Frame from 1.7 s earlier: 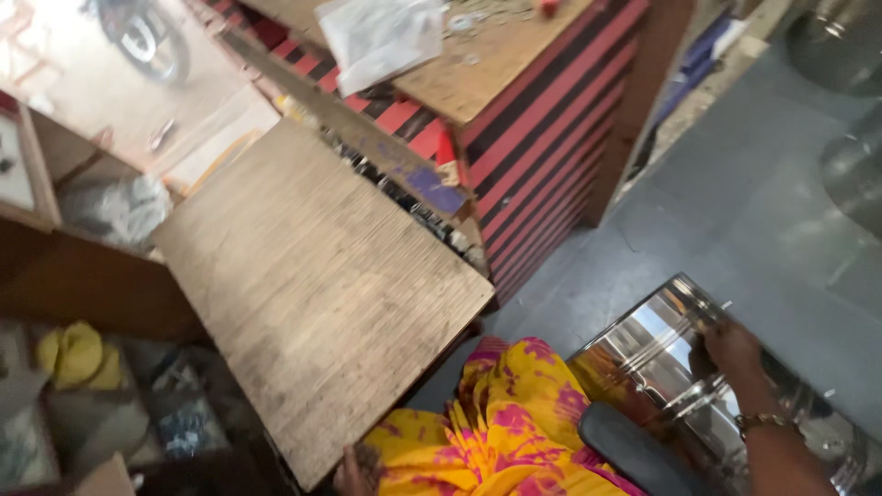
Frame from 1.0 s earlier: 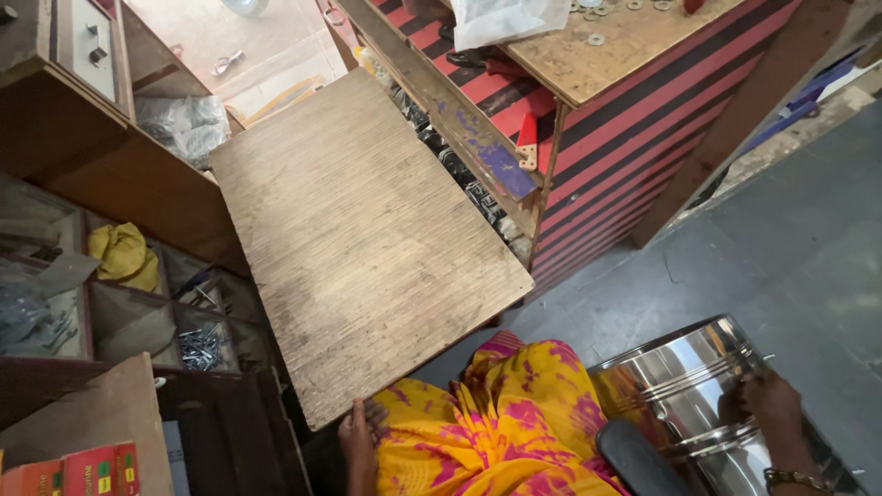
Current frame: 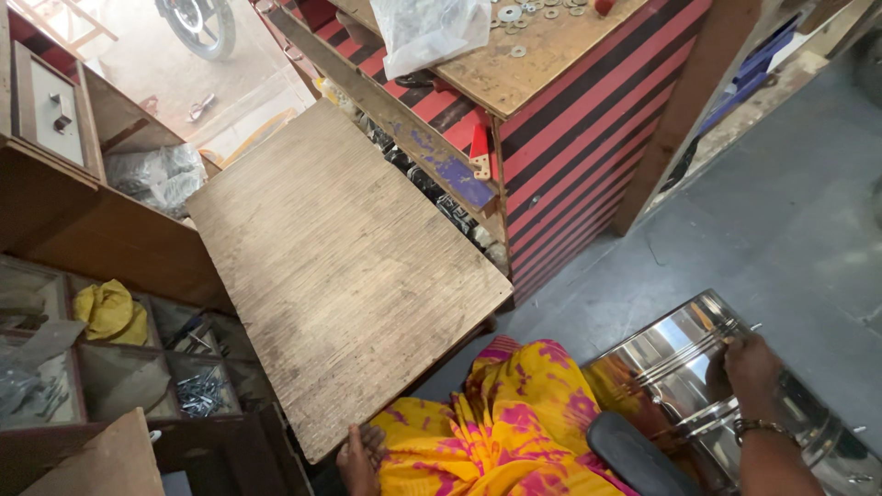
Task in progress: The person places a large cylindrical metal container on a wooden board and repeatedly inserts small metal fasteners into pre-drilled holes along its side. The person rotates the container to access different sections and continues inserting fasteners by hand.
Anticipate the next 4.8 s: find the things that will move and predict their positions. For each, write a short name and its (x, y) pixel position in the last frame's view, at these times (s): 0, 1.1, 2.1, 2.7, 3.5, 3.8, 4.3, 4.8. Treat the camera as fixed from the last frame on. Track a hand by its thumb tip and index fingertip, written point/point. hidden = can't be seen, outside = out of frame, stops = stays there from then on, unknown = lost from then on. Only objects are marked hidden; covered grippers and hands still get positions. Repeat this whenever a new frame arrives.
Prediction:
right hand: (729, 327)/(739, 335) (732, 336)/(729, 360) (733, 326)/(764, 353) (735, 334)/(770, 351) (645, 400)/(651, 386) (650, 403)/(661, 396) (643, 397)/(655, 410) (647, 407)/(668, 423)

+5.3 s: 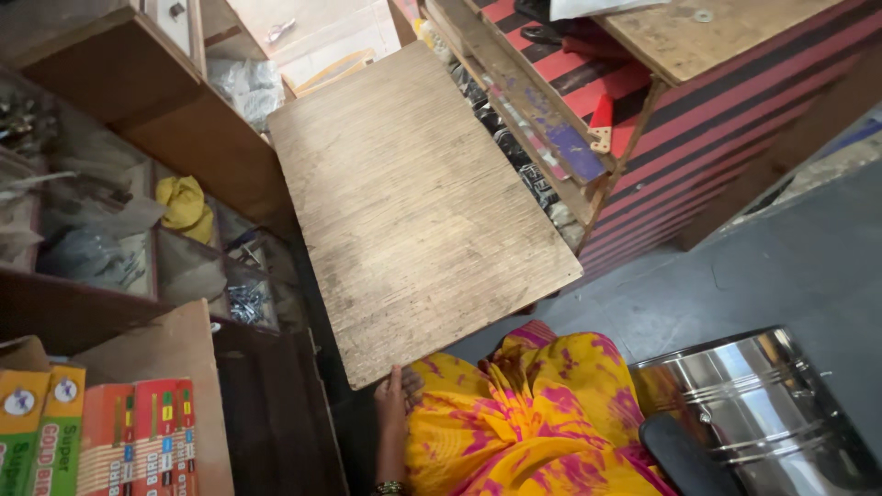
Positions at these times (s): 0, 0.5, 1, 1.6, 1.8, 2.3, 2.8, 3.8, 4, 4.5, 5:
left hand: (397, 364)/(410, 369) (395, 361)/(409, 365) (401, 361)/(415, 365) (400, 362)/(415, 366) (397, 361)/(412, 365) (399, 361)/(412, 366) (397, 359)/(410, 364) (574, 395)/(575, 361) outside unknown
right hand: (700, 386)/(714, 399) (785, 391)/(799, 399) (778, 380)/(797, 380) (797, 376)/(826, 368) (789, 357)/(818, 354) (800, 380)/(805, 376) (810, 364)/(826, 385) (809, 387)/(822, 386) (787, 396)/(816, 391) (778, 388)/(818, 380) (780, 386)/(820, 375)

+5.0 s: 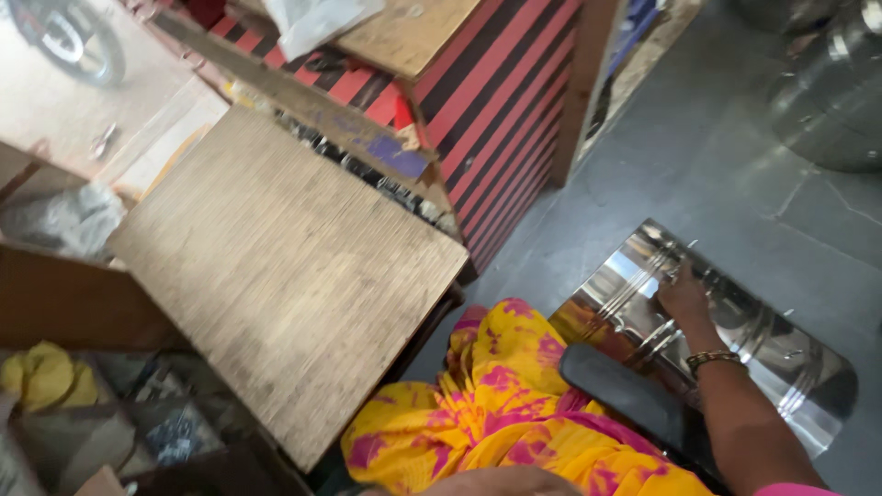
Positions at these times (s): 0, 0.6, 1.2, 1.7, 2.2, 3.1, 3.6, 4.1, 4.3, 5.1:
ribbed open-ended steel drum: hidden outside outside (841, 11) (736, 145) (387, 235) (203, 412) (233, 438) (205, 438) (267, 343)
left hand: outside (422, 385)/(404, 346) (414, 373)/(396, 342) (402, 372)/(386, 346) (461, 359)/(449, 327) (420, 392)/(472, 387) (355, 472)/(389, 427) outside/(382, 467) outside/(321, 469) outside/(281, 472)
right hand: (658, 280)/(681, 257) (676, 240)/(703, 212) (760, 88)/(799, 9) (771, 9)/(830, 8) (555, 141)/(594, 156) (206, 408)/(304, 348) outside outside outside (399, 375)/(350, 327)

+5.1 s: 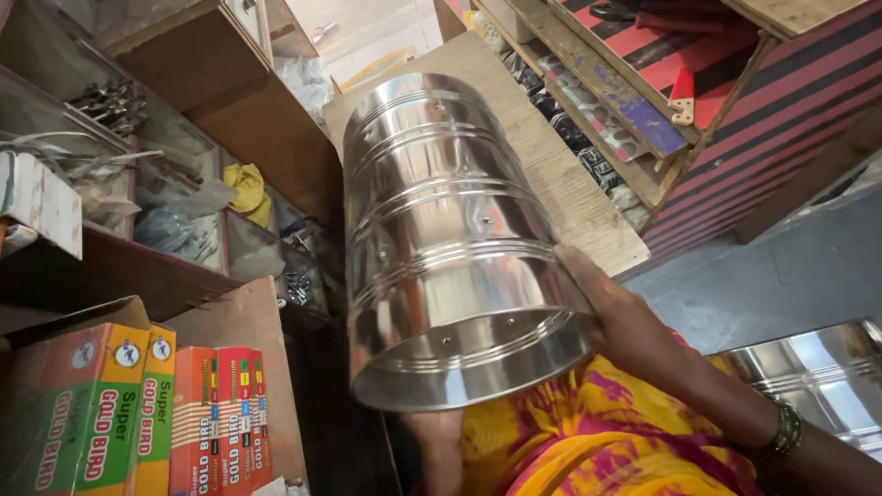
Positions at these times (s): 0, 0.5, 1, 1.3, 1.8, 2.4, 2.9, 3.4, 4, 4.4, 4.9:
ribbed open-ended steel drum: (452, 234) (474, 216) (475, 212) (469, 209) (472, 205) (487, 204) (496, 202) (494, 205) (494, 211) (494, 213) (478, 209)
small metal bolt: hidden hidden hidden hidden hidden hidden hidden hidden outside (506, 220) (490, 233)
left hand: (392, 378)/(404, 348) (414, 358)/(422, 335) (389, 369)/(403, 339) (463, 343)/(438, 283) (523, 294)/(467, 251) (585, 301)/(518, 234) (586, 303)/(520, 237) (590, 300)/(520, 236) (587, 286)/(530, 228) (521, 237)/(504, 199) (489, 245)/(484, 230)
right hand: (581, 315)/(565, 248) (617, 318)/(601, 253) (616, 312)/(602, 250) (609, 310)/(598, 250) (599, 307)/(596, 244) outside outside outside (748, 4)/outside (516, 222)/(505, 213) (507, 227)/(497, 225)

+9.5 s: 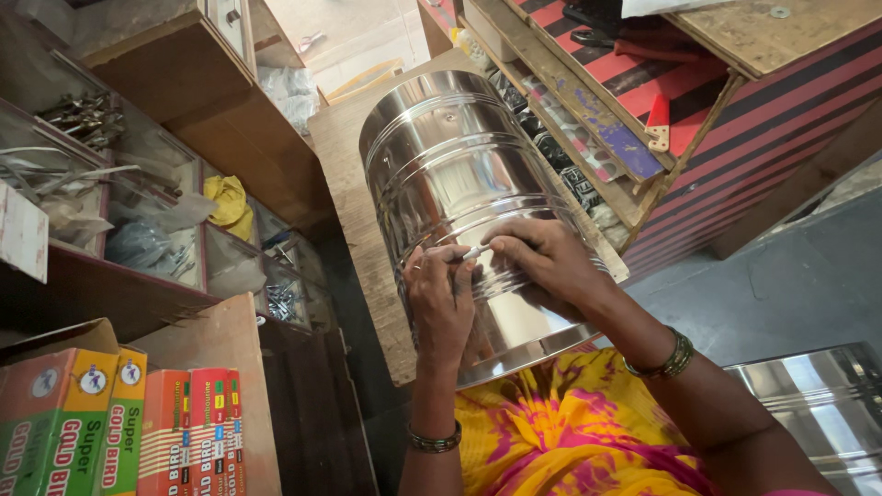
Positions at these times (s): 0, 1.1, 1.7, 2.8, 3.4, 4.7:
small metal bolt: (475, 251) (473, 252) (475, 252) (470, 258) (506, 242) hidden
small metal nut: (488, 247) (486, 248) (491, 245) (518, 204) (521, 204) hidden
left hand: (470, 259)/(462, 254) (468, 259)/(458, 252) (469, 259)/(460, 253) (463, 265)/(457, 255) (504, 248)/(503, 236) (493, 241)/(475, 215)
right hand: (497, 246)/(487, 236) (495, 246)/(485, 235) (500, 241)/(490, 235) (524, 206)/(525, 193) (527, 207)/(528, 196) (522, 285)/(516, 267)

